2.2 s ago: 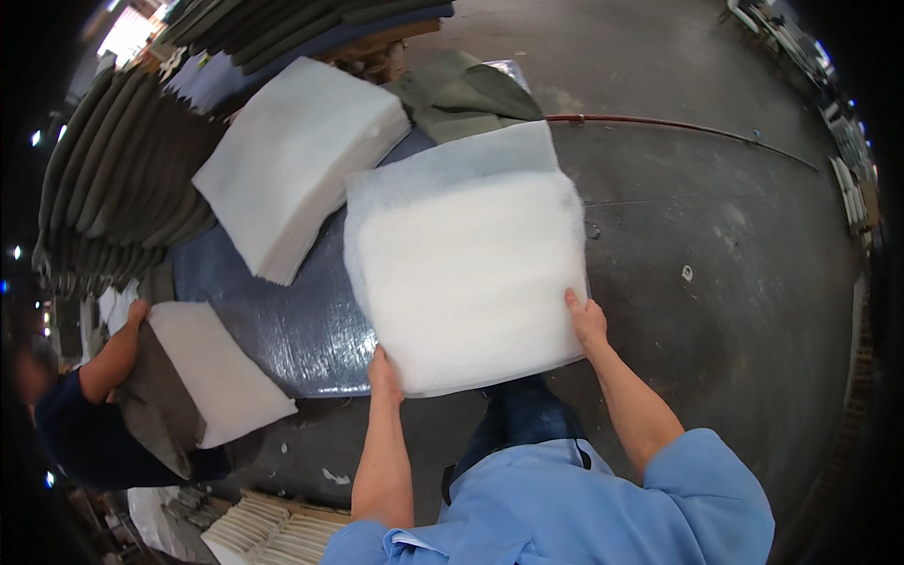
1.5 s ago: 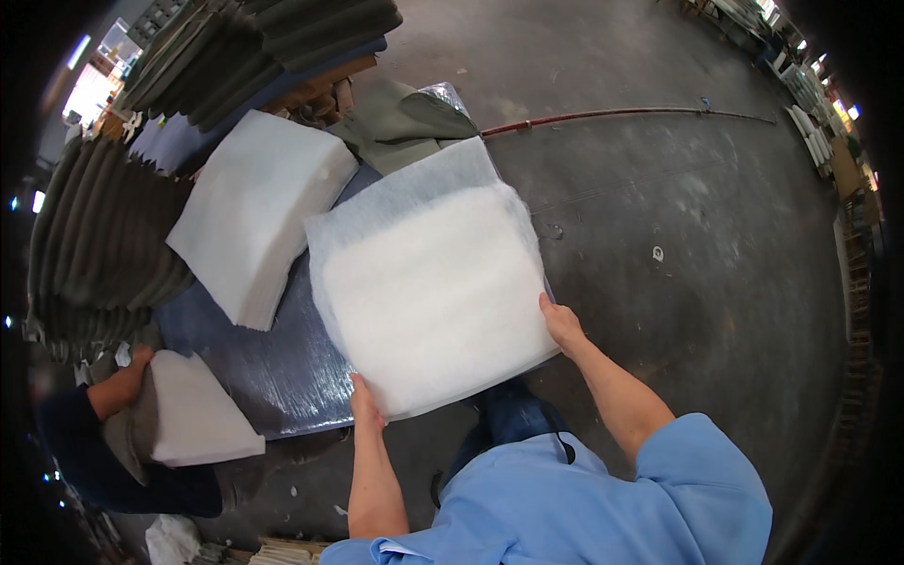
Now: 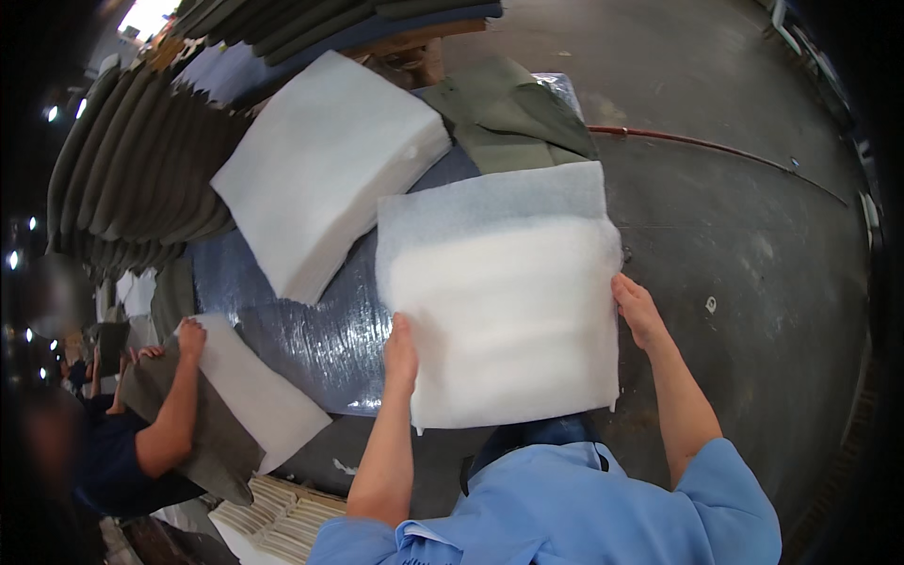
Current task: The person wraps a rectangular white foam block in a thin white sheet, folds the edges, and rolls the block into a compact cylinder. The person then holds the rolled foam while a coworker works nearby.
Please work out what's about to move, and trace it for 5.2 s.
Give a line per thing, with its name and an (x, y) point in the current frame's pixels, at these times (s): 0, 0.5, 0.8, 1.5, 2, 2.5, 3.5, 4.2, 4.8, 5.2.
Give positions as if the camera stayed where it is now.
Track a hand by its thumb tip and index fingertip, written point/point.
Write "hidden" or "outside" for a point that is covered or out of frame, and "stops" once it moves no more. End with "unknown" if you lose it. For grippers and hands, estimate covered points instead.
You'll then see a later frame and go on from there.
left hand: (391, 319)/(401, 320) (386, 295)/(407, 298) (368, 292)/(374, 298) (397, 255)/(400, 264) (387, 247)/(392, 267) (380, 306)/(404, 319) (398, 377)/(420, 379) (393, 382)/(418, 389) (386, 279)/(388, 280) (386, 262)/(392, 276)
right hand: (613, 277)/(609, 276) (592, 257)/(584, 275) (606, 259)/(612, 264) (575, 226)/(588, 243) (586, 208)/(580, 240) (600, 257)/(587, 272) (617, 343)/(604, 354) (609, 358)/(597, 373) (595, 246)/(589, 266) (592, 234)/(588, 254)

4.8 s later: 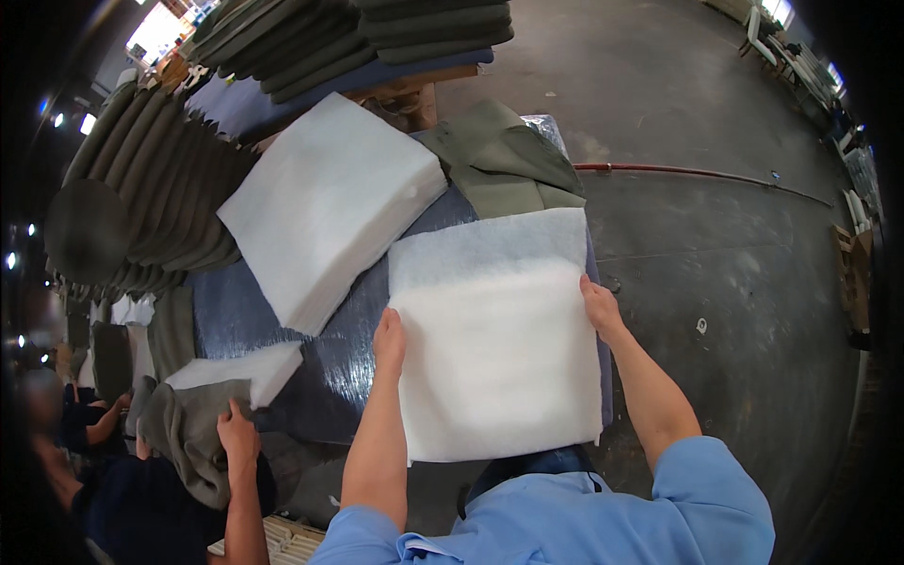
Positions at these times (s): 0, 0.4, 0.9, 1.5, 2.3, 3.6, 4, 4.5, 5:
white foam block with thin white batting sheet: (496, 346) (498, 347) (499, 354) (497, 351) (504, 371) (438, 414) (443, 426) (446, 433) (448, 438)
left hand: (388, 311)/(389, 313) (387, 296)/(392, 310) (426, 286)/(422, 289) (407, 288)/(395, 280) (376, 309)/(385, 315) (398, 389)/(402, 358) (413, 388)/(339, 361) (411, 396)/(331, 368) (425, 436)/(358, 404)
right hand: (584, 274)/(579, 294) (581, 264)/(578, 284) (537, 274)/(541, 275) (581, 235)/(580, 241) (618, 301)/(608, 299) (486, 395)/(457, 367) (443, 395)/(418, 380) (398, 362)/(406, 370) (406, 373)/(424, 374)

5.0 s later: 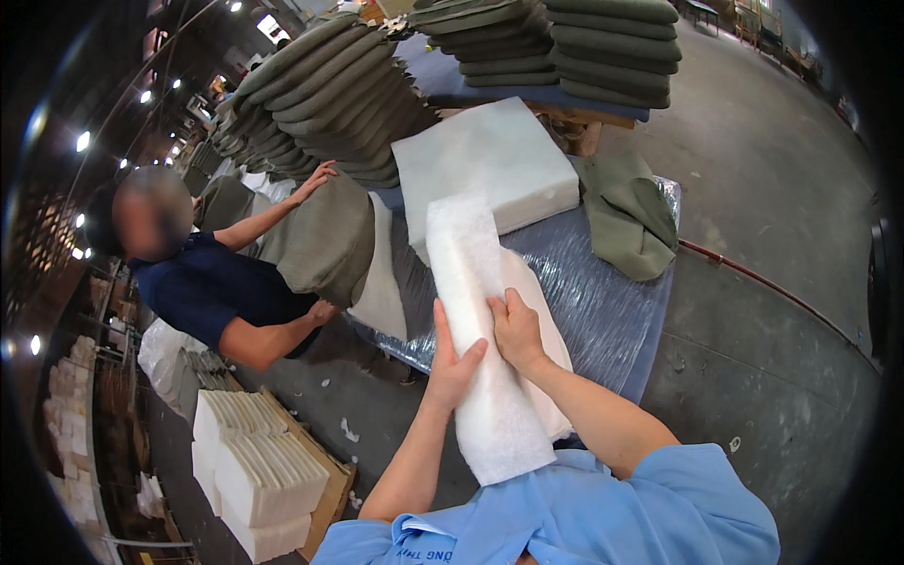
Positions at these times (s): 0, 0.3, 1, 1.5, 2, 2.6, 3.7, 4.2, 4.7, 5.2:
white foam block with thin white batting sheet: (493, 359) (490, 353) (490, 349) (489, 347) (498, 342) (503, 322) (511, 335) (499, 347) (504, 329) (507, 337)
left hand: (481, 339)/(446, 300) (481, 349)/(440, 299) (476, 340)/(428, 299) (488, 335)/(447, 288) (503, 326)/(490, 288) (502, 319)/(493, 284) (496, 324)/(482, 282) (489, 325)/(473, 283) (507, 389)/(467, 335) (505, 391)/(464, 338)
right hand: (490, 297)/(501, 308) (490, 301)/(494, 324) (482, 320)/(499, 329) (488, 295)/(493, 296) (503, 290)/(505, 289) (505, 279)/(506, 282) (543, 308)/(550, 310) (497, 341)/(507, 352) (519, 338)/(532, 338) (542, 360)/(534, 364)

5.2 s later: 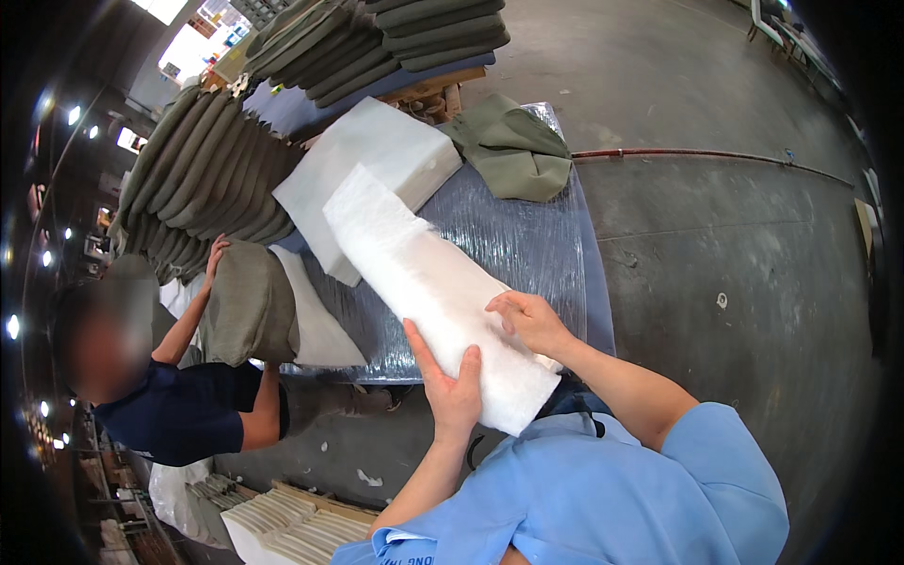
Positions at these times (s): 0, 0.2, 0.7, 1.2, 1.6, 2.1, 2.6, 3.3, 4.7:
white foam block with thin white batting sheet: (449, 304) (448, 306) (452, 307) (443, 314) (437, 322) (446, 317) (435, 321) (438, 318) (456, 300)
left hand: (472, 351)/(409, 323) (468, 350)/(406, 321) (461, 358)/(405, 335) (462, 387)/(425, 372) (442, 384)/(409, 381) (456, 383)/(415, 376) (451, 389)/(412, 379) (462, 385)/(428, 371) (480, 371)/(444, 357)
right hand: (495, 309)/(490, 318) (486, 336)/(492, 350) (463, 335)/(479, 339) (440, 326)/(453, 327) (452, 349)/(463, 344) (459, 363)/(454, 343) (452, 356)/(444, 344) (444, 349)/(441, 334) (519, 382)/(511, 366)

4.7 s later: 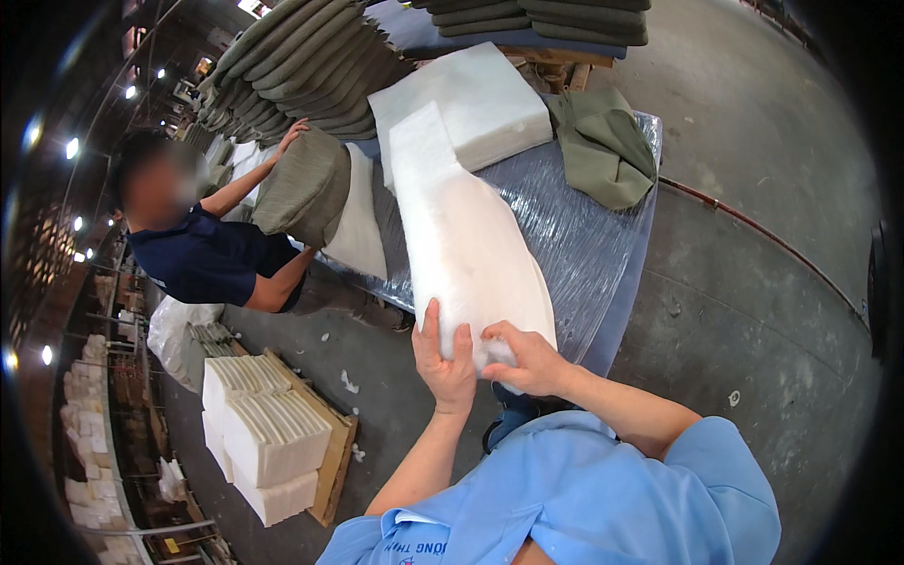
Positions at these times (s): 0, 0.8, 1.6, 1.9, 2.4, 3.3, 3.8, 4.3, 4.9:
white foam block with thin white batting sheet: (470, 257) (470, 259) (472, 253) (473, 252) (469, 253) (468, 248) (470, 240) (465, 241) (486, 242)
left hand: (461, 329)/(435, 301) (457, 327)/(434, 303) (461, 327)/(438, 302) (460, 327)/(439, 302) (459, 325)/(435, 301) (469, 324)/(450, 298) (474, 324)/(455, 298) (478, 323)/(458, 296) (460, 328)/(440, 292)
right hand: (489, 357)/(492, 339) (489, 361)/(495, 347) (482, 364)/(486, 358) (520, 295)/(521, 299) (492, 287)/(499, 298) (481, 266)/(492, 280) (491, 243)/(497, 245) (491, 246)/(497, 261) (504, 300)/(509, 298)

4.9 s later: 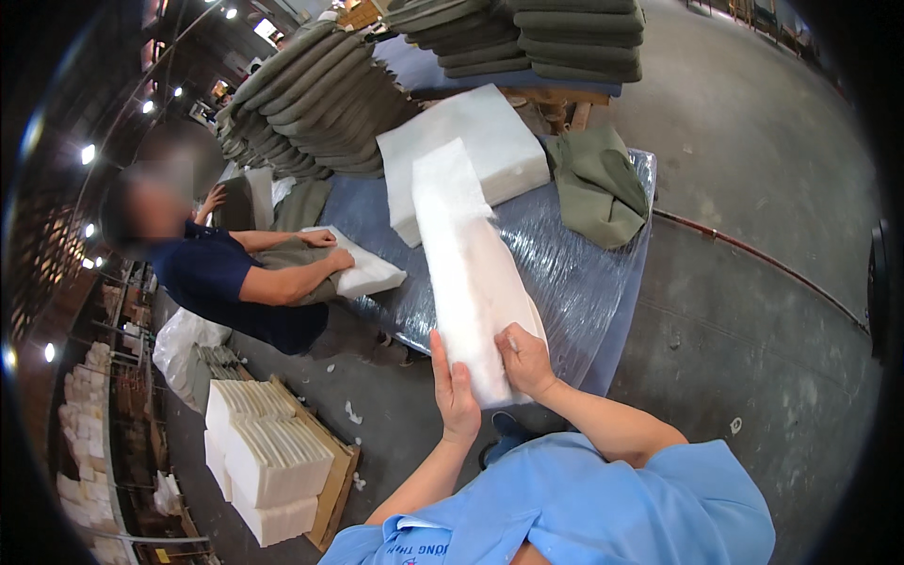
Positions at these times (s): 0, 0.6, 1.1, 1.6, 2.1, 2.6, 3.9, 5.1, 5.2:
white foam block with thin white batting sheet: (475, 287) (465, 293) (455, 300) (461, 306) (462, 304) (460, 306) (467, 310) (466, 299) (461, 289)
left hand: (450, 365)/(433, 333) (395, 258)/(417, 241) (426, 207)/(405, 187) (432, 215)/(402, 191) (428, 222)/(397, 195) (424, 212)/(401, 192) (428, 216)/(410, 189) (396, 203)/(430, 197) (399, 185)/(438, 181)
right hand: (492, 339)/(498, 338) (514, 270)/(506, 278) (452, 195)/(451, 216) (449, 231)/(458, 247) (480, 228)/(483, 232) (442, 212)/(447, 224) (483, 234)/(489, 231) (456, 224)/(459, 216) (462, 217)/(462, 202)

